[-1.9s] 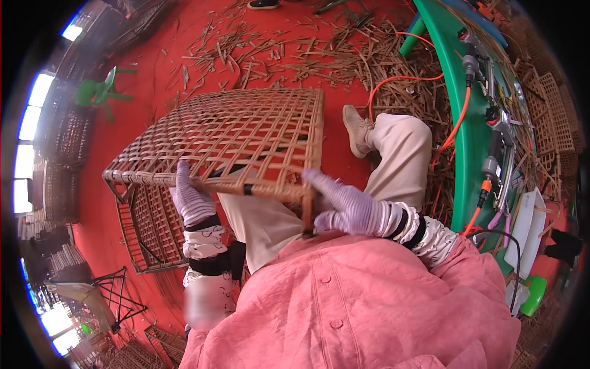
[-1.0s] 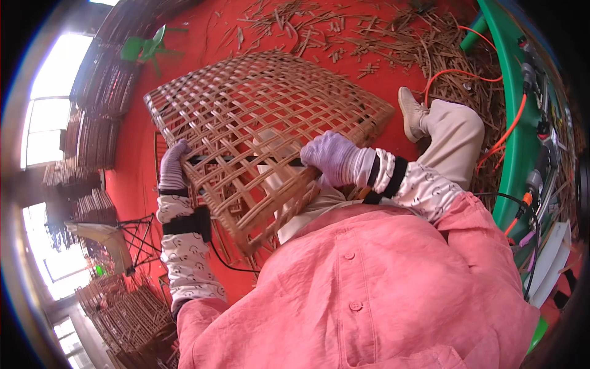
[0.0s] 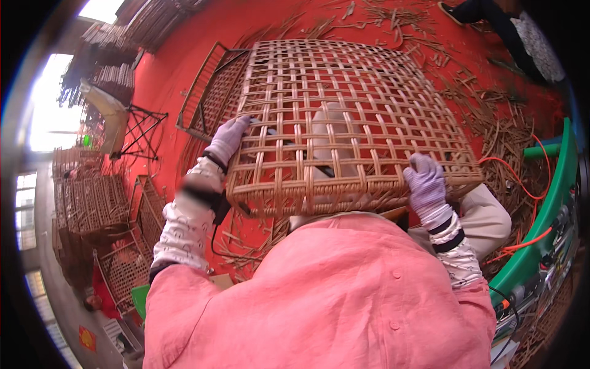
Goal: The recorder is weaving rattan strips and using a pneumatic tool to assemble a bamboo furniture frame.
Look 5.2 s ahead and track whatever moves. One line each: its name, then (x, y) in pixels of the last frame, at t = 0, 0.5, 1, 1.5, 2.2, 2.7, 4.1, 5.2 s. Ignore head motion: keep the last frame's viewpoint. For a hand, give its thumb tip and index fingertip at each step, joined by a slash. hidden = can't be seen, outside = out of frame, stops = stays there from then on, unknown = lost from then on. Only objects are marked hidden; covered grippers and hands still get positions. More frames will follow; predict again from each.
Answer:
woven rattan tray frame: (341, 115) (345, 112) (355, 122) (352, 123) (345, 125) (345, 127) (346, 122) (356, 126)
left hand: (245, 117)/(251, 123) (255, 120)/(258, 113) (281, 164)/(282, 153) (295, 188)/(297, 163) (329, 189)/(326, 159) (305, 187)/(309, 162) (285, 128)/(266, 128) (341, 188)/(334, 162)
right hand: (408, 177)/(408, 170) (415, 193)/(412, 181) (414, 183)/(409, 172) (416, 184)/(408, 169) (417, 187)/(407, 170) (415, 187)/(408, 169) (416, 185)/(411, 170) (408, 191)/(407, 170)

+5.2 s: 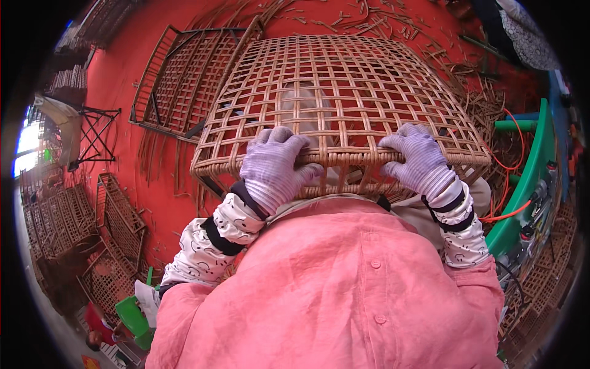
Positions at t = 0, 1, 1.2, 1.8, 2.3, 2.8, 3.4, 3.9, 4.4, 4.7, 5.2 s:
woven rattan tray frame: (327, 100) (346, 95) (334, 92) (342, 98) (356, 94) (344, 96) (330, 79) (319, 78) (273, 99) (274, 109) (249, 116)
left hand: (315, 169)/(306, 141) (223, 123)/(220, 126) (189, 100)/(189, 101) (400, 180)/(397, 154) (370, 166)/(375, 147) (224, 137)/(240, 133) (203, 104)/(216, 103) (208, 36)/(208, 37) (236, 209)/(223, 180) (226, 203)/(217, 183) (213, 206)/(201, 187)
right hand: (387, 167)/(386, 145) (403, 164)/(422, 144) (363, 168)/(385, 145) (413, 187)/(424, 170) (459, 143)/(450, 150) (439, 130)/(443, 129) (414, 137)/(415, 121) (362, 167)/(379, 148) (302, 186)/(297, 157) (292, 170)/(284, 150) (290, 177)/(286, 154)

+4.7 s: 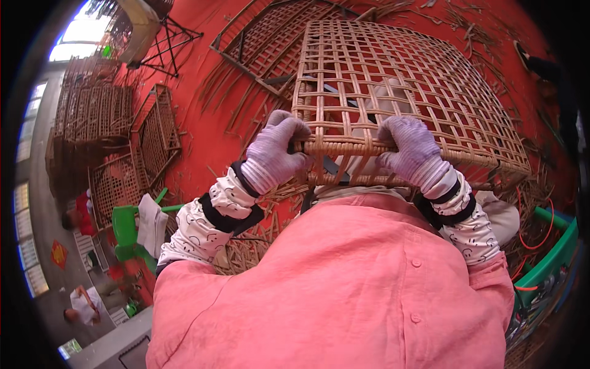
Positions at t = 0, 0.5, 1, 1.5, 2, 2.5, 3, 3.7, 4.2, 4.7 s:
woven rattan tray frame: (392, 97) (372, 91) (394, 98) (414, 95) (412, 104) (395, 104) (412, 113) (414, 112) (389, 98) (400, 92)
left hand: (305, 157)/(307, 134) (297, 153)/(292, 130) (329, 152)/(322, 126) (432, 164)/(433, 138) (337, 147)/(339, 132) (415, 177)/(421, 156) (411, 176)/(423, 156) (451, 199)/(461, 190) (364, 172)/(366, 162) (368, 127)/(375, 116)
right hand: (381, 157)/(383, 137) (378, 162)/(386, 141) (413, 159)/(424, 133) (446, 164)/(458, 143) (403, 178)/(421, 152) (427, 185)/(442, 169) (463, 205)/(480, 188) (478, 194)/(484, 188) (469, 162)/(468, 160) (477, 184)/(473, 179)

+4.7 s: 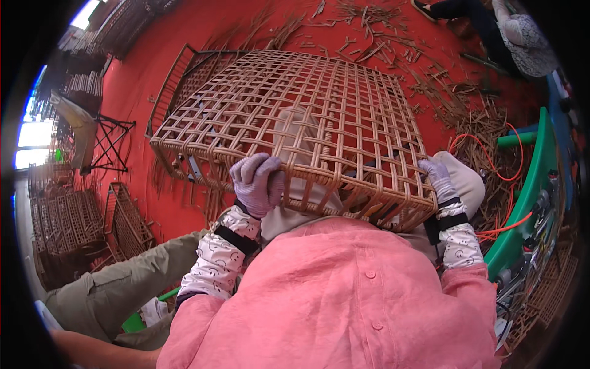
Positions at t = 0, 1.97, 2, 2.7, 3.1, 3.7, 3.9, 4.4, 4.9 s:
woven rattan tray frame: (300, 122) (363, 70) (363, 71) (350, 80) (374, 85) (385, 123) (387, 120) (383, 117) (382, 116)
left hand: (277, 172)/(276, 160) (362, 192)/(370, 159) (360, 189)/(366, 156) (313, 181)/(304, 150) (300, 174)/(295, 148) (245, 144)/(244, 132) (246, 156)/(250, 144) (252, 158)/(257, 146) (265, 160)/(253, 149)
right hand: (418, 161)/(414, 158) (392, 138)/(389, 137) (389, 138)/(386, 137) (408, 128)/(406, 121) (416, 136)/(415, 133) (359, 183)/(369, 162) (359, 194)/(369, 169) stops

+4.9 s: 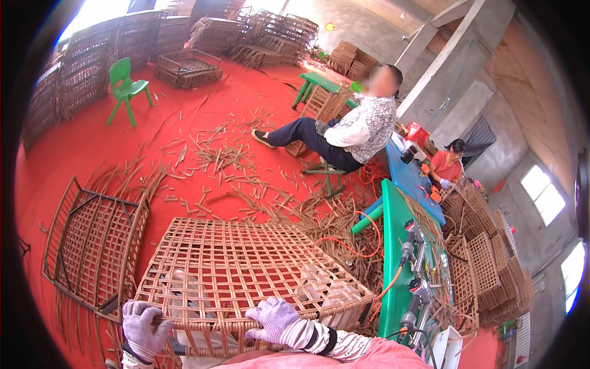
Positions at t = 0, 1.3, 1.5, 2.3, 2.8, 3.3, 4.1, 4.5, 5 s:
woven rattan tray frame: (244, 273) (209, 292) (225, 279) (235, 280) (225, 289) (249, 286) (232, 290) (235, 288) (241, 287)
left hand: (169, 325)/(157, 317) (155, 329)/(131, 301) (160, 324)/(143, 303) (206, 335)/(194, 326) (222, 335)/(210, 316) (279, 329)/(275, 318) (252, 314)/(237, 303) (221, 303)/(210, 299) (188, 300)/(177, 289)
right hand: (249, 335)/(250, 313) (253, 332)/(252, 310) (261, 334)/(262, 314) (249, 340)/(251, 324) (288, 329)/(292, 305) (286, 331)/(293, 318) (341, 317)/(346, 301) (342, 300)/(347, 295) (352, 291)/(352, 288)

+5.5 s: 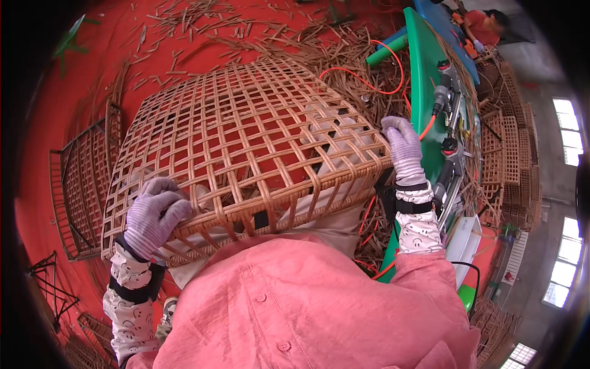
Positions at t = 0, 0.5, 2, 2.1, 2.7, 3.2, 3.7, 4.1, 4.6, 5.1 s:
woven rattan tray frame: (244, 146) (245, 146) (149, 172) (149, 167) (161, 156) (161, 156) (168, 161) (181, 115) (195, 131) (199, 129)
left hand: (185, 210)/(183, 205) (184, 215)/(177, 203) (221, 249)/(181, 209) (228, 245)/(188, 209) (271, 235)/(241, 198) (276, 228)/(250, 192) (126, 254)/(129, 235) (98, 158)/(111, 148) (195, 206)/(176, 187) (209, 205)/(184, 182)
right hand: (389, 128)/(383, 121) (379, 121)/(372, 125) (225, 252)/(214, 202) (231, 246)/(220, 200) (255, 157)/(263, 130) (254, 132)/(269, 109) (258, 73)/(254, 84) (254, 97)/(247, 102) (252, 175)/(251, 181) (250, 143)/(260, 137)

